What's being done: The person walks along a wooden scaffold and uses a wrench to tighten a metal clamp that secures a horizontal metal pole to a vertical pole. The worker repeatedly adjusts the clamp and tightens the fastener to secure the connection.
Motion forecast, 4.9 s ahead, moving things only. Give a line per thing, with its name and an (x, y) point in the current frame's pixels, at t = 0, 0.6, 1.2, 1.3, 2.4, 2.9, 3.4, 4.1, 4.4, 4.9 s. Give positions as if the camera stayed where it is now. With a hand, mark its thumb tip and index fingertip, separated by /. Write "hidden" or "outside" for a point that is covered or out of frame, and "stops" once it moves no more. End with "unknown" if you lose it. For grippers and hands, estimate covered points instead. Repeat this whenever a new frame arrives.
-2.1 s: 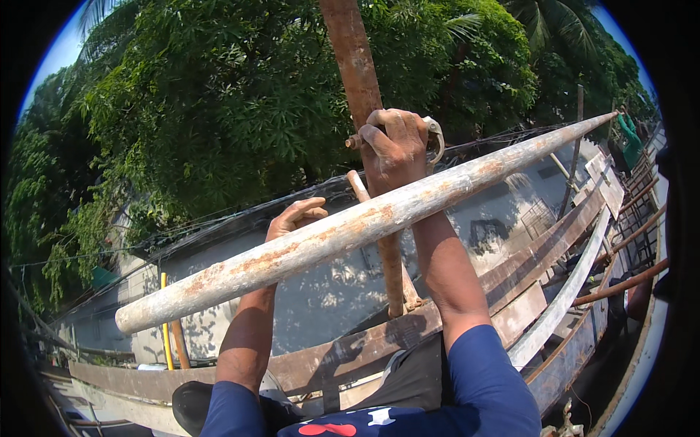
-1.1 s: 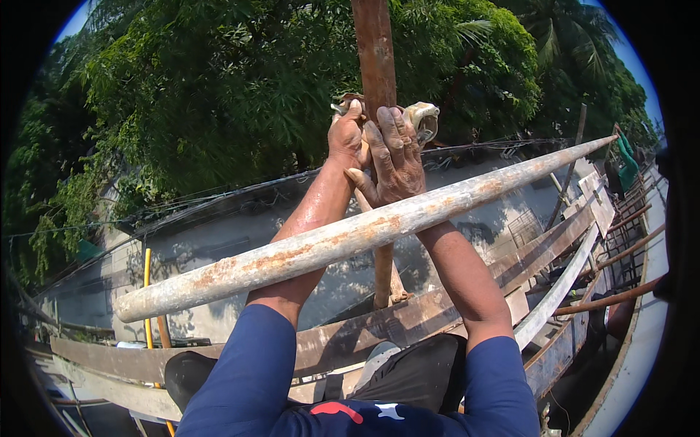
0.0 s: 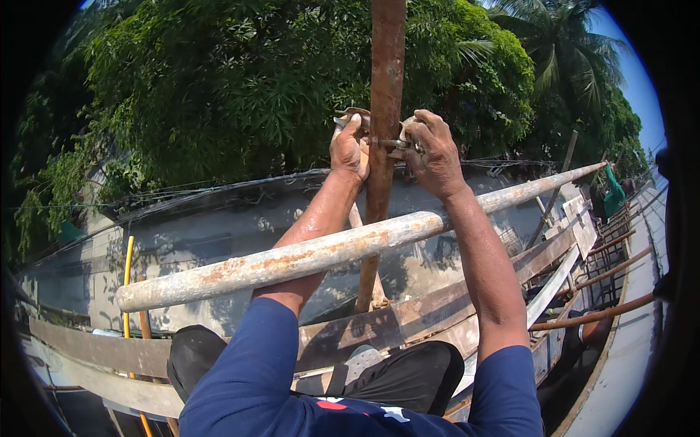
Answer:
long gray rusty metal pole: (363, 241) (359, 259) (360, 266) (361, 266) (366, 268) stops
metal scaffold swivel clamp: (402, 135) (396, 123) (395, 117) (394, 117) (402, 116) (403, 114) (397, 113) stops
left hand: (354, 114)/(359, 111) (355, 110)/(357, 110) (360, 118)/(364, 109) (360, 118)/(363, 109) (374, 119)/(361, 115) (357, 117)/(351, 114) (342, 113)/(348, 111) (338, 108)/(348, 113) (339, 108)/(349, 112) (334, 104)/(340, 113)
right hand: (401, 151)/(405, 122) (397, 135)/(401, 115) (386, 127)/(386, 115) (386, 127)/(387, 114) (394, 132)/(416, 84) (398, 112)/(405, 107) (384, 116)/(401, 109) (391, 124)/(398, 95) stops

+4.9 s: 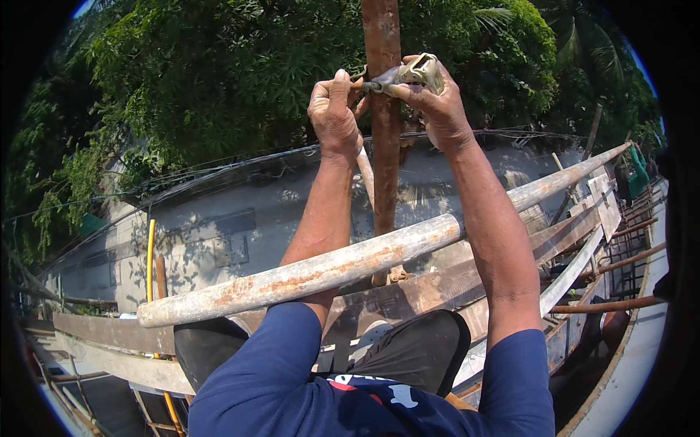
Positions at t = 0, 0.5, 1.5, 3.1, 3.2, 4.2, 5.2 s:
long gray rusty metal pole: (377, 252) (376, 251) (370, 239) (379, 209) (372, 211) (366, 225) (368, 234)
metal scaffold swivel clamp: (408, 75) (408, 74) (399, 81) (377, 77) (377, 77) hidden (418, 73)
left hand: (335, 72)/(344, 81) (338, 78)/(345, 82) (344, 71)/(374, 75) (345, 71)/(366, 62) (345, 73)/(367, 63) (360, 57)/(376, 51) (362, 63)/(376, 66)
right hand: (399, 89)/(402, 58) (399, 85)/(406, 68) (377, 94)/(401, 73) (358, 92)/(402, 65) (359, 91)/(404, 65) (376, 79)/(394, 58) (382, 78)/(412, 63)

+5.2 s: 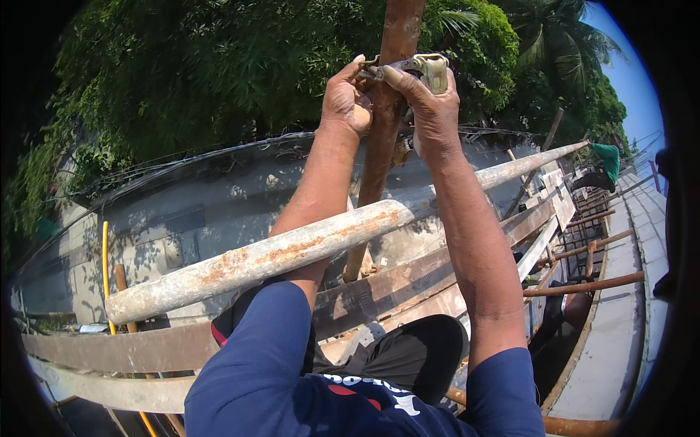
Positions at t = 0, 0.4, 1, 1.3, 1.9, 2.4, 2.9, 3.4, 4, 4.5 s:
long gray rusty metal pole: (352, 226) (355, 224) (355, 220) (356, 222) (358, 221) (359, 221) (364, 220) (376, 222) (450, 115) (417, 105)
metal scaffold swivel clamp: (416, 72) (408, 76) (404, 82) (402, 84) (404, 89) (401, 90) (398, 99) (392, 99) (374, 112) (382, 117)
left hand: (356, 56)/(369, 60) (354, 61)/(370, 58) (353, 63)/(369, 59) (359, 55)/(376, 58) (350, 57)/(373, 57) (348, 60)/(364, 56) (345, 58)/(360, 54) (345, 57)/(359, 55) (330, 59)/(349, 57) (341, 65)/(362, 62)
right hand: (391, 74)/(415, 63) (388, 90)/(416, 73) (402, 99)/(413, 70) (410, 100)/(416, 67) (408, 124)/(423, 103) (437, 148)/(435, 134) (468, 201)/(459, 199) (458, 190)/(442, 183) (500, 114)/(483, 107) (451, 94)/(436, 96)

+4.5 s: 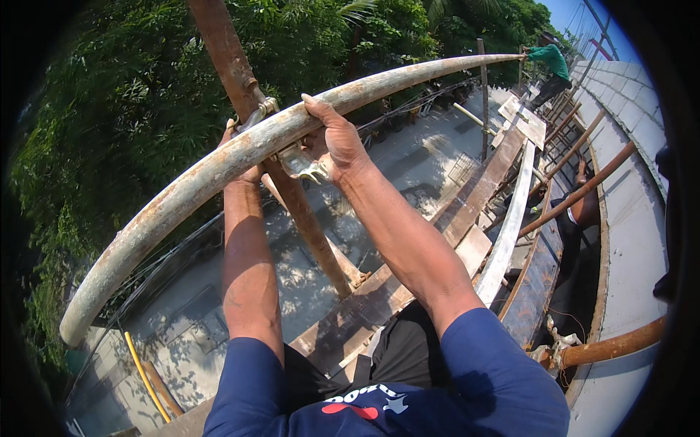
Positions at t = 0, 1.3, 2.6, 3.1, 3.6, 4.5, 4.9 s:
long gray rusty metal pole: (287, 126) (292, 123) (284, 149) (290, 136) (281, 148) (284, 147) (280, 142)
metal scaffold swivel clamp: (282, 147) (270, 159) (293, 173) (272, 173) (298, 168) (303, 158) (307, 147)
left hand: (227, 124)/(240, 112) (228, 124)/(248, 112) (234, 139)/(256, 131) (221, 137)/(245, 127) (238, 132)/(250, 131) (242, 127)/(255, 126) (251, 128)/(254, 121)
right hand: (309, 98)/(302, 107) (304, 103)/(289, 112) (313, 116)/(299, 124) (305, 109)/(291, 120) (318, 108)/(303, 114) (328, 107)/(311, 103) (337, 101)/(327, 97)

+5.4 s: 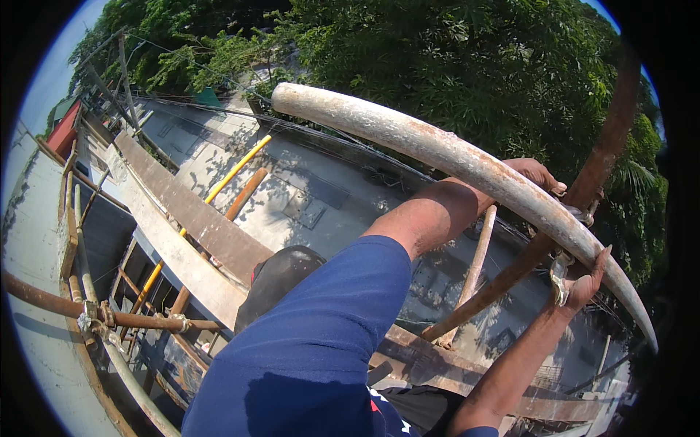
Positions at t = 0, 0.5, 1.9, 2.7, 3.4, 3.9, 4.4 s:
long gray rusty metal pole: (556, 220) (570, 233) (580, 241) (584, 244) (582, 245) (562, 234) (558, 235)
metal scaffold swivel clamp: (563, 253) (538, 242) (523, 222) (523, 229) (522, 231) (544, 255) (545, 256)
left hand: (563, 185)/(561, 199) (553, 172)/(559, 179) (536, 162)/(539, 175) (540, 165)/(542, 179) (536, 167)/(541, 176) (551, 174)/(553, 187) (548, 195)/(552, 194)
right hand: (607, 250)/(601, 236) (599, 242)/(591, 233) stops

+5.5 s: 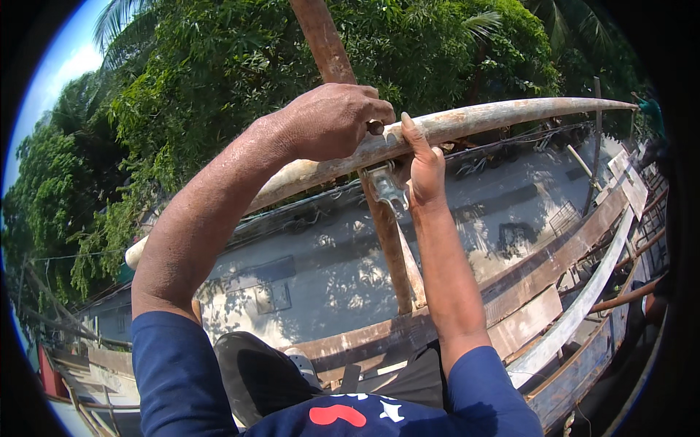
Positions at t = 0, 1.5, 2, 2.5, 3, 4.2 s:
long gray rusty metal pole: (374, 147) (375, 144) (381, 143) (387, 139) (395, 138) (382, 141)
metal scaffold swivel clamp: (381, 170) (381, 150) (378, 154) (379, 159) (380, 151) (375, 150)
left hand: (367, 129)/(382, 119) (371, 163)/(369, 126) (376, 137)/(385, 94) (375, 146)/(368, 130) (360, 155)/(373, 129) (347, 144)/(380, 122)

